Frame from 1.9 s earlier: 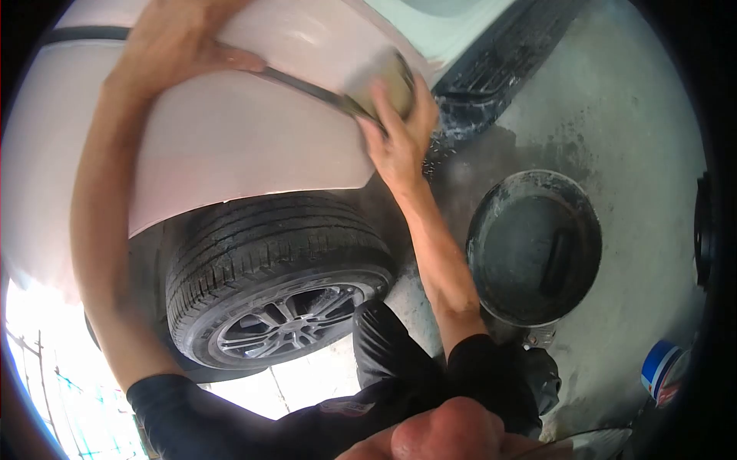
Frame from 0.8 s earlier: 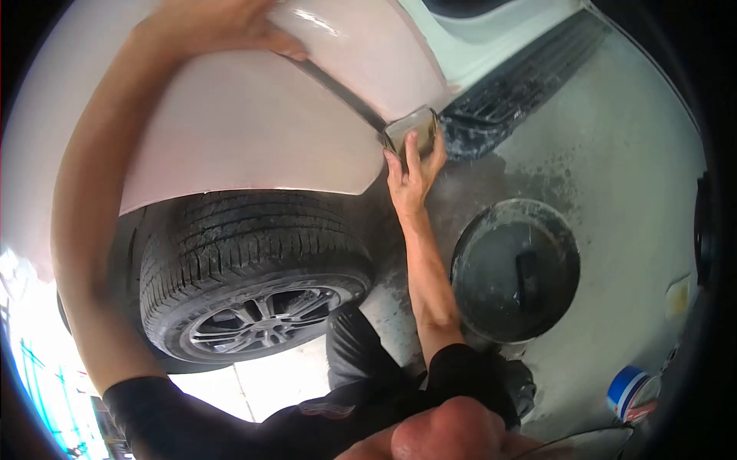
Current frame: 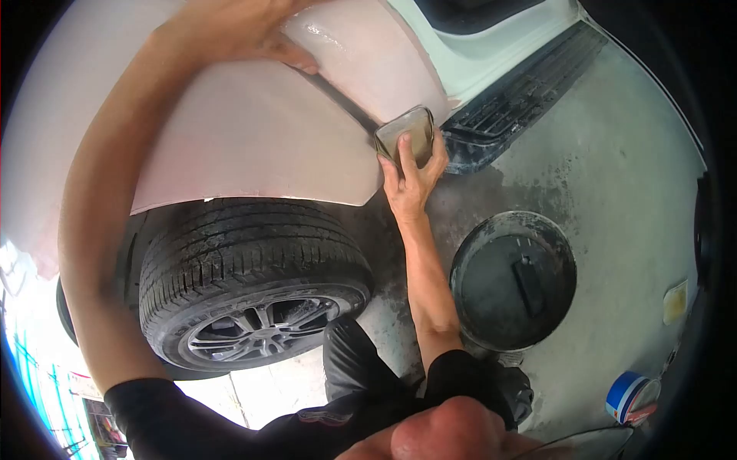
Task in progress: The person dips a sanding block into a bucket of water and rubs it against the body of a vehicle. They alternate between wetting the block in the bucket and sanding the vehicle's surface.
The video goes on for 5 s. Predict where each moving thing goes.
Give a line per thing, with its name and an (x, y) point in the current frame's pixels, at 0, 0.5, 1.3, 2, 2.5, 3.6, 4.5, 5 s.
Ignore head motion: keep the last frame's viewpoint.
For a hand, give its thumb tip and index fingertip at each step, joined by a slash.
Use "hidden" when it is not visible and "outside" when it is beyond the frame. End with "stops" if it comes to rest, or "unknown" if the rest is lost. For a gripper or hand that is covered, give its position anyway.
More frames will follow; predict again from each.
long sanding block with sandpaper: (405, 136) (417, 144) (419, 132) (410, 123) (422, 149) (378, 83) (381, 81) (403, 119)
left hand: (309, 55)/outside (301, 54)/outside (298, 57)/outside (296, 58)/outside (293, 57)/outside (300, 55)/outside (310, 54)/outside (313, 56)/outside
right hand: (377, 147)/(395, 121) (383, 156)/(407, 137) (378, 143)/(405, 119) (369, 144)/(394, 117) (387, 161)/(416, 142) (357, 127)/(378, 92) (358, 123)/(376, 86) (370, 137)/(391, 109)

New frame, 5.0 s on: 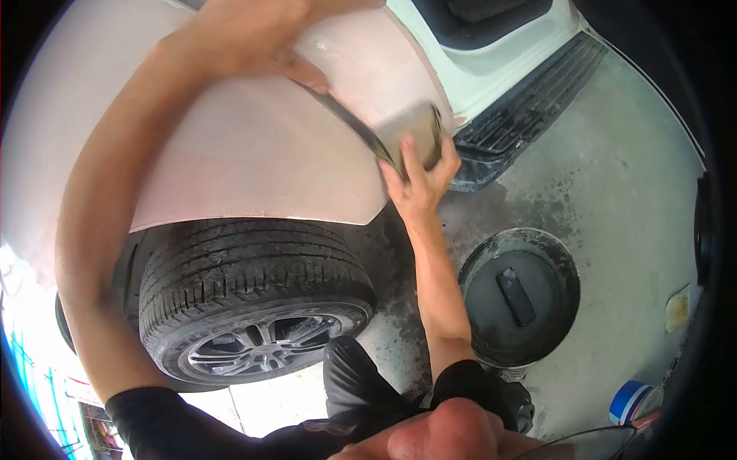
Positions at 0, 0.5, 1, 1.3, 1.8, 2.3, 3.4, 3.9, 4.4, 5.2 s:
long sanding block with sandpaper: (410, 138) (428, 163) (427, 149) (426, 171) (425, 162) (400, 111) (424, 153) (437, 201) (534, 232) (579, 275)
left hand: (320, 73)/outside (315, 71)/outside (316, 81)/outside (309, 76)/outside (270, 43)/outside (307, 77)/outside (319, 76)/outside (331, 86)/outside (415, 163)/(451, 113) (500, 323)/(500, 316)
right hand: (376, 156)/(398, 129) (387, 172)/(421, 149) (386, 164)/(417, 141) (392, 182)/(422, 165) (389, 176)/(417, 157) (375, 150)/(401, 118) (382, 166)/(409, 141) (413, 204)/(445, 188) (568, 217)/(577, 212) (616, 252)/(616, 248)

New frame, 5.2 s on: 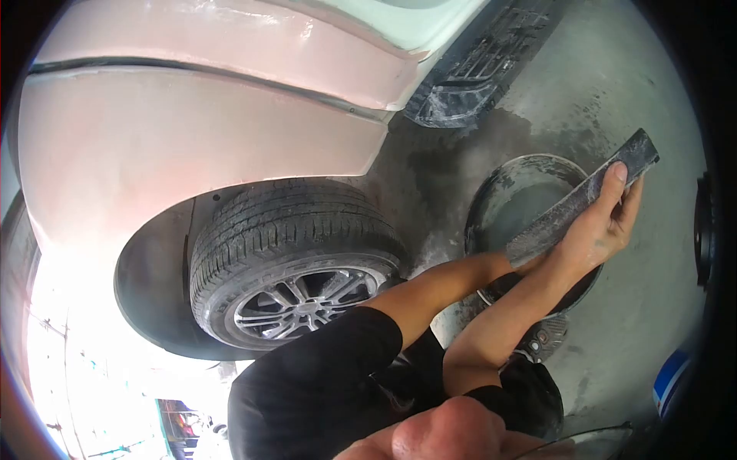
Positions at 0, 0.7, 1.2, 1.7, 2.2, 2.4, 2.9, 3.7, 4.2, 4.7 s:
long sanding block with sandpaper: (582, 198) (537, 172) (557, 169) (517, 168) (514, 199) (524, 230) (526, 268) (509, 266) (502, 264) (369, 80)
round black water bucket: (530, 224) (530, 224) (530, 224) (530, 224) (530, 224) (530, 224) (535, 229) (501, 227) stops
left hand: (527, 269)/(529, 260) (336, 96)/(364, 46) (357, 109)/(395, 60) (317, 104)/(293, 29) (484, 212)/(457, 174) (491, 230)/(465, 207) (477, 200)/(475, 186) (442, 206)/(435, 202) (440, 203)/(436, 206) (440, 199)/(438, 200)
right hand: (621, 160)/(630, 161) (569, 129)/(588, 125) (594, 127)/(609, 126) (541, 120)/(565, 111) (542, 149)/(554, 142) (540, 183)/(551, 178) (509, 217)/(530, 219) (491, 248)/(495, 235) (467, 226)/(473, 228) (366, 118)/(363, 78)

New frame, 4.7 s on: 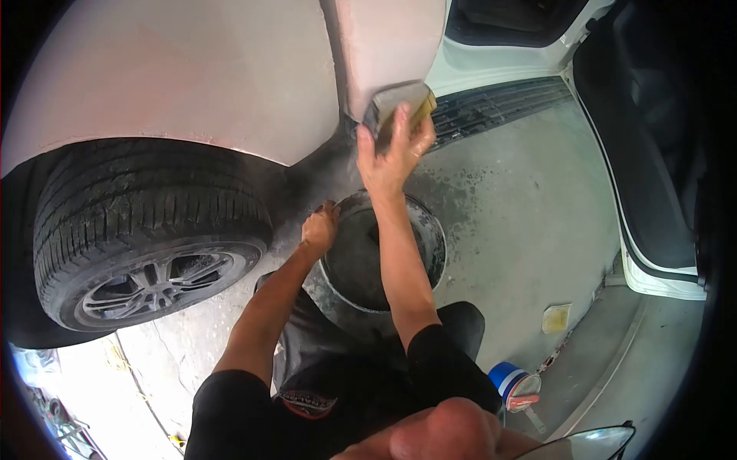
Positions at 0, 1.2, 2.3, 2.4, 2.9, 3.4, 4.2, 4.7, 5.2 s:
long sanding block with sandpaper: (400, 109) (399, 81) (398, 88) (380, 116) (397, 64) (394, 88) (379, 125) (395, 86) (386, 58)
right hand: (360, 132)/(403, 108) (349, 94)/(395, 67) (347, 97)/(390, 73) (340, 120)/(374, 99) (341, 92)/(390, 67) (343, 101)/(391, 77) (339, 126)/(384, 114) (343, 101)/(386, 80) (331, 89)/(371, 62)

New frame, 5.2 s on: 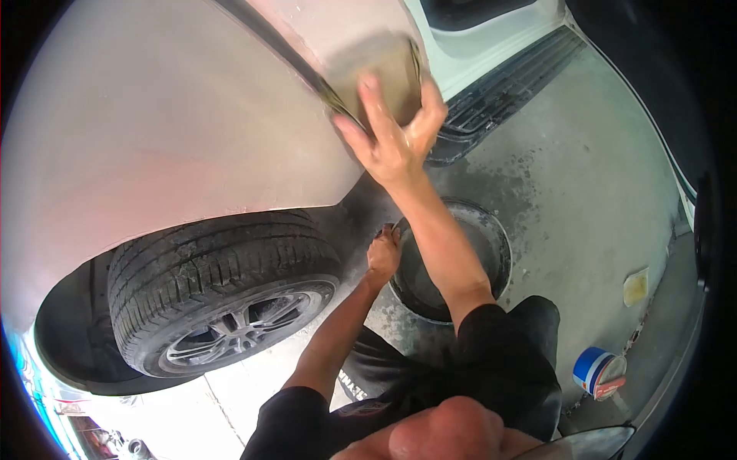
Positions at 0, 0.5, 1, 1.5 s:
long sanding block with sandpaper: (375, 83) (394, 133) (380, 82) (370, 74)
right hand: (341, 128)/(360, 94) (359, 149)/(379, 118) (343, 120)/(371, 82) (330, 122)/(360, 80)

